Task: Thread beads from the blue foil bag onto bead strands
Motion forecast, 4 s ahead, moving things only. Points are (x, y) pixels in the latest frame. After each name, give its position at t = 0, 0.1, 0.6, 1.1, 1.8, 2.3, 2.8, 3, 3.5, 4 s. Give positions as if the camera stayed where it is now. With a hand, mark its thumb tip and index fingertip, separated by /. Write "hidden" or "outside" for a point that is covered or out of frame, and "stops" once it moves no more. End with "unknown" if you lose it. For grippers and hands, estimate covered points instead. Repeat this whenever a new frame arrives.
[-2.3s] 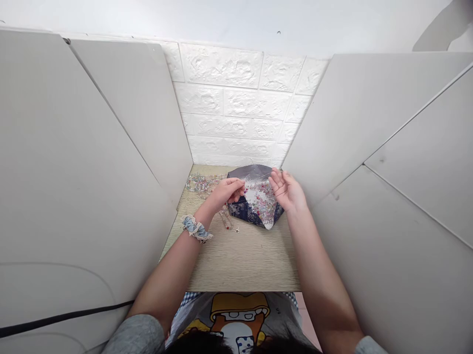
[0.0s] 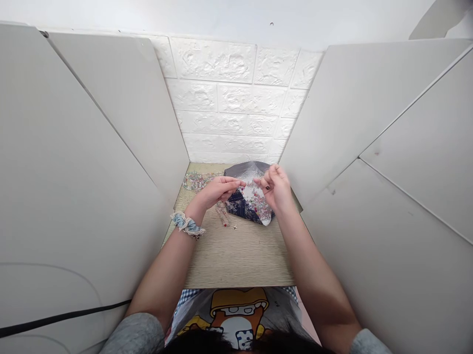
pink and clear bead strand: (223, 213) (224, 214) (222, 214) (222, 214) (220, 213) (221, 211) (221, 208) (219, 198) (218, 201) (219, 204)
left hand: (242, 184)/(246, 186) (241, 183)/(246, 186) (239, 179)/(241, 189) (237, 183)/(233, 192) (233, 180)/(230, 188) (232, 180)/(234, 187) (229, 182)/(232, 186) (223, 176)/(227, 183) (218, 174)/(217, 181) (209, 162)/(205, 151)
right hand: (271, 167)/(273, 173) (282, 164)/(283, 171) (293, 165)/(292, 167) (307, 125)/(305, 130) unknown

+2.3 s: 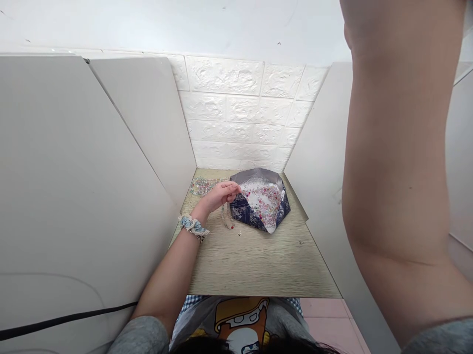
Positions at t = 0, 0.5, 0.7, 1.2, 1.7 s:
pink and clear bead strand: (227, 216) (227, 214) (227, 204) (225, 206) (226, 210)
left hand: (238, 186)/(240, 193) (236, 188)/(238, 192) (229, 182)/(233, 189) (225, 180)/(223, 187) (217, 168)/(214, 158)

